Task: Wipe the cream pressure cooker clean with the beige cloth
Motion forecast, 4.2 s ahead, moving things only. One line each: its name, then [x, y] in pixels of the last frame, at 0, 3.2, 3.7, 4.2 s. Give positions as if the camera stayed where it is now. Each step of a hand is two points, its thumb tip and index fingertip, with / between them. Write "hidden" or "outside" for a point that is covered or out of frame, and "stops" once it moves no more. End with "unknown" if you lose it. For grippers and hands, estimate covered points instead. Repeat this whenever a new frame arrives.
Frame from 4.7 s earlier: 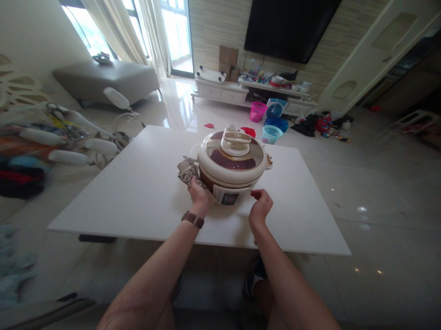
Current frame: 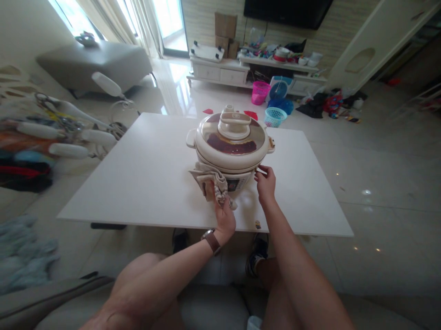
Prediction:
beige cloth: [214, 184] [245, 190] [271, 175] [263, 171]
left hand: [228, 197]/[225, 188] [197, 162]/[195, 158] [210, 167]/[205, 169] [219, 179]/[211, 186]
right hand: [257, 172]/[258, 168] [247, 191]/[252, 183] [272, 174]/[273, 168] [259, 172]/[260, 167]

